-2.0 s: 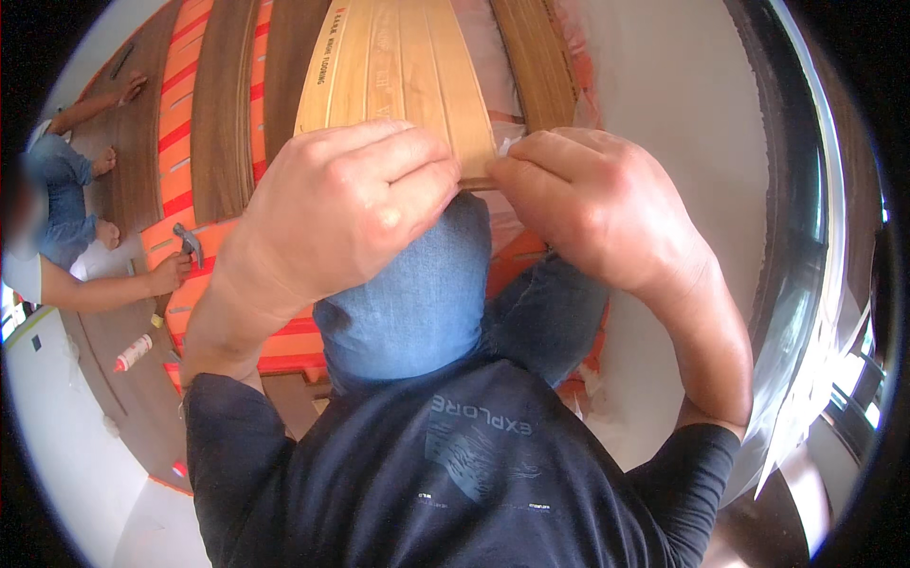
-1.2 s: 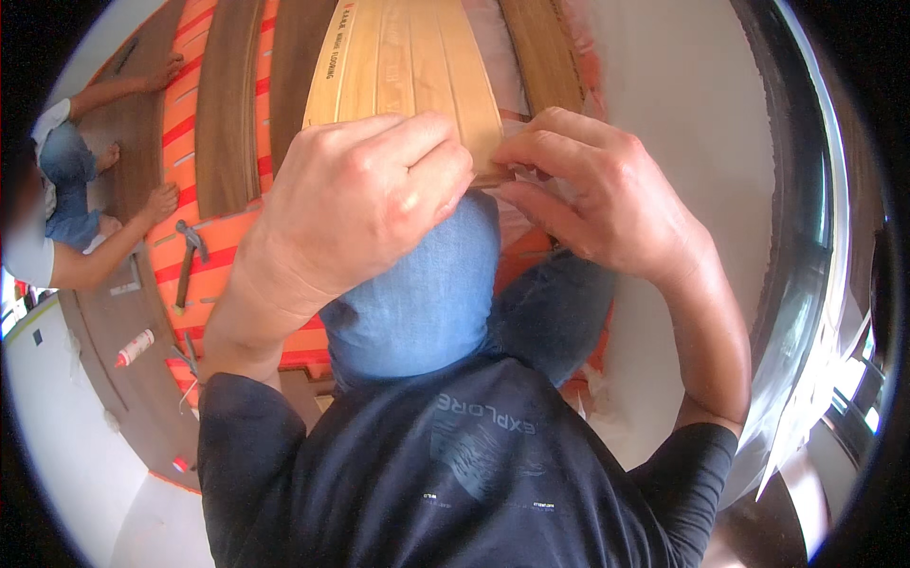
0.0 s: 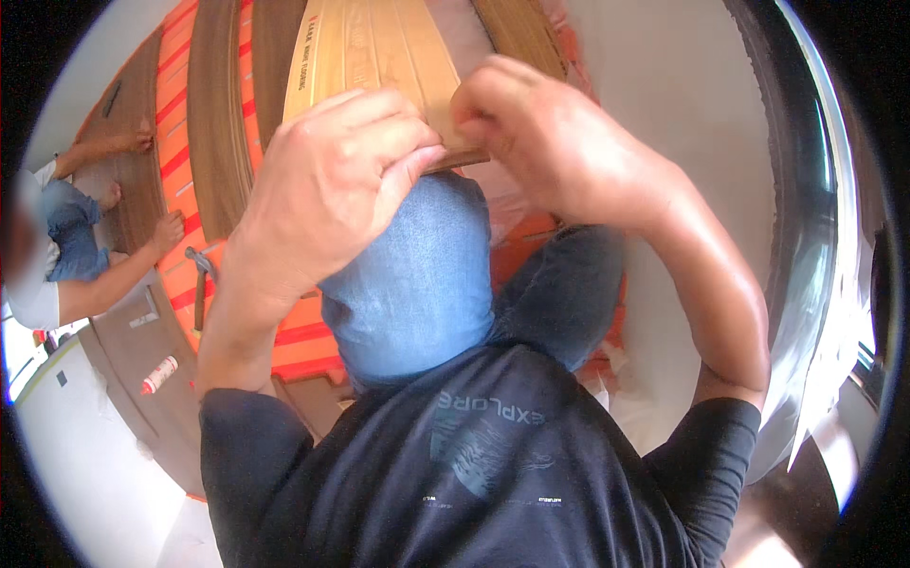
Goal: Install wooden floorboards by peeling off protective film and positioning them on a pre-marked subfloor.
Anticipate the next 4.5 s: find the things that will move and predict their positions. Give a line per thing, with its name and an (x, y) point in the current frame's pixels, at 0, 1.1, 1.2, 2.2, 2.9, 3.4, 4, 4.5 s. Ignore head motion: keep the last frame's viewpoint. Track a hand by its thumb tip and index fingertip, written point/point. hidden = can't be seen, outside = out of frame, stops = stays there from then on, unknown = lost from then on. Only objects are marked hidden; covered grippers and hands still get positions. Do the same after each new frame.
light wooden floorboard with printed lettering: (373, 50) (389, 41) (391, 41) (407, 33) (406, 41) (420, 38) (432, 32) (430, 31)
right hand: (480, 132)/(479, 109) (480, 148)/(486, 133) (482, 148)/(487, 130) (513, 157)/(523, 144) (502, 149)/(503, 146) (491, 154)/(491, 136) (493, 179)/(487, 158) (488, 171)/(498, 157)

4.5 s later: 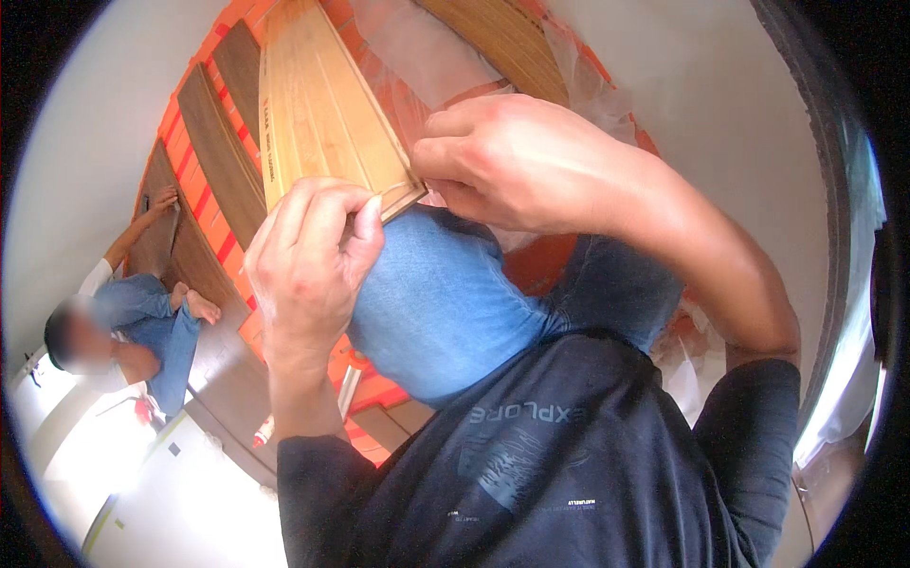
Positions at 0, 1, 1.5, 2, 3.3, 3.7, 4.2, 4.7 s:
clear plastic protective film: hidden hidden hidden hidden (403, 167) (390, 159) (382, 157) (392, 154)
left hand: (368, 205)/(359, 205) (375, 199)/(363, 203) (376, 201)/(364, 205) (375, 201)/(361, 203) (383, 178)/(368, 178) (375, 173)/(364, 169) (364, 162)/(353, 163) (366, 144)/(362, 155)
right hand: (446, 194)/(454, 174) (474, 179)/(470, 161) (443, 178)/(436, 156) (447, 183)/(431, 161) (446, 173)/(444, 156) (430, 165)/(428, 143) (407, 130)/(403, 116) (397, 177)/(396, 182)

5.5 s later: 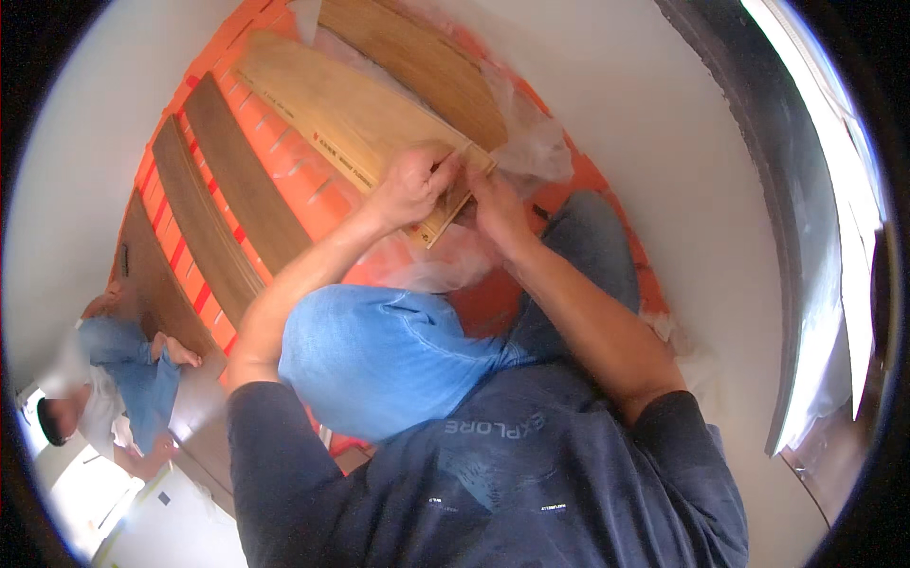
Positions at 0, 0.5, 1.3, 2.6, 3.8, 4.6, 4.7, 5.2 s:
light wooden floorboard with printed lettering: (358, 121) (367, 129) (371, 151) (377, 164) (377, 164) (377, 164) (377, 164) (354, 174)
clear plastic protective film: (458, 159) (449, 174) (448, 210) (413, 211) (408, 208) (422, 197) (416, 195) (359, 185)
left hand: (458, 163)/(445, 172) (448, 161)/(439, 180) (446, 206)/(445, 216) (398, 207)/(395, 219) (389, 221)/(389, 232) (420, 210)/(414, 219) (419, 210)/(416, 225) (339, 189)/(345, 206)
right hand: (474, 164)/(456, 168) (478, 185)/(475, 184) (480, 214)/(485, 215) (461, 254)/(468, 241) (431, 215)/(433, 208) (427, 226)/(429, 212) (428, 226)/(430, 214) (422, 225)/(422, 214)

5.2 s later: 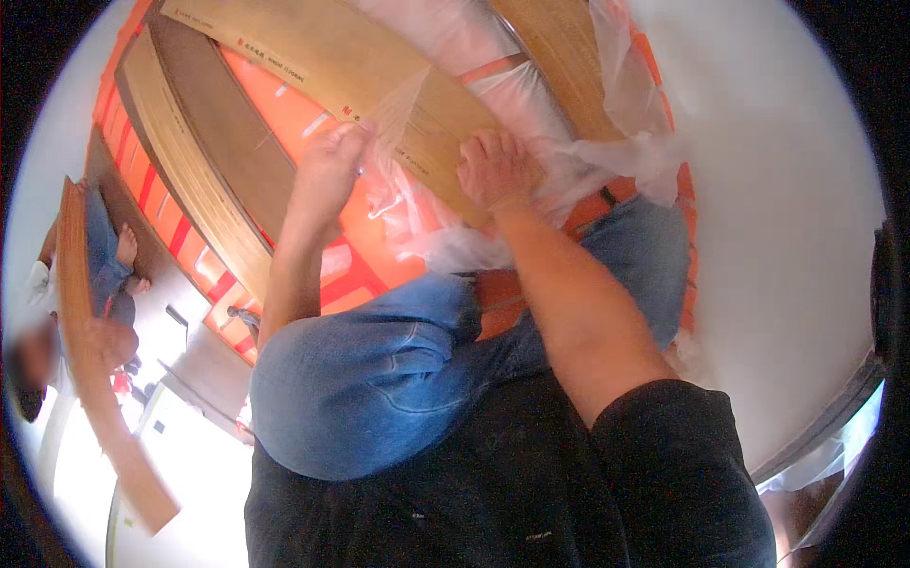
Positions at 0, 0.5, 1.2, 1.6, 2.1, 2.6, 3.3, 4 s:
light wooden floorboard with printed lettering: (377, 82) (344, 50) (406, 13) stops
clear plastic protective film: (395, 116) (430, 128) (454, 148) (448, 193) (458, 190) (423, 179) (292, 93) (374, 62)
left hand: (365, 123)/(371, 143) (433, 93)/(440, 97) (415, 124)/(416, 133) (391, 164)/(392, 172) (297, 75)/(286, 64) (299, 71)/(286, 60) (317, 87)/(301, 65) (319, 83)/(303, 63)
right hand: (466, 163)/(470, 151) (481, 136)/(502, 108) (508, 177)/(533, 135) (476, 161)/(442, 126) (474, 164)/(455, 159) (435, 150)/(426, 157) (305, 47)/(304, 23) (386, 92)/(410, 81)

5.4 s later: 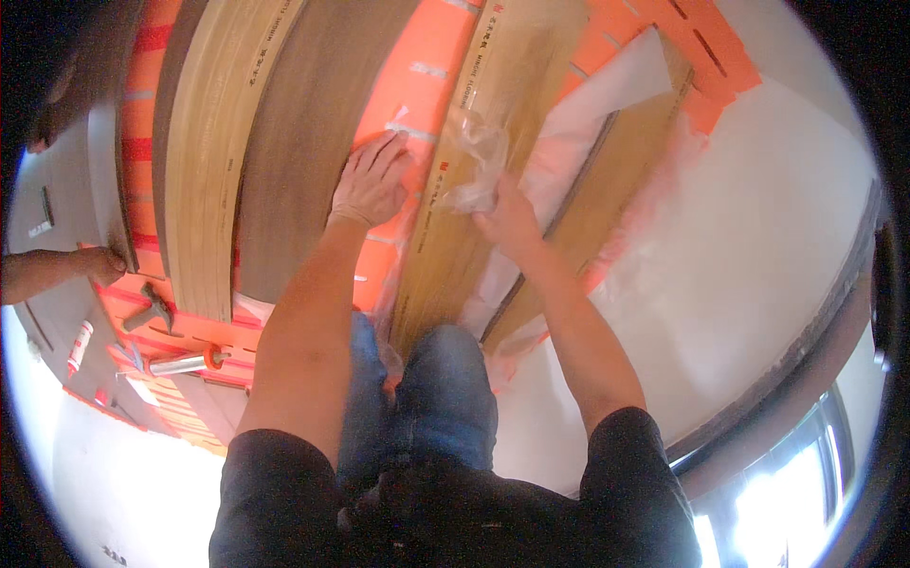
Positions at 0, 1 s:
clear plastic protective film: (476, 163) (466, 121)
left hand: (395, 180)/(407, 155) (469, 257)/(472, 236)
right hand: (479, 209)/(494, 172) (480, 113)/(493, 98)

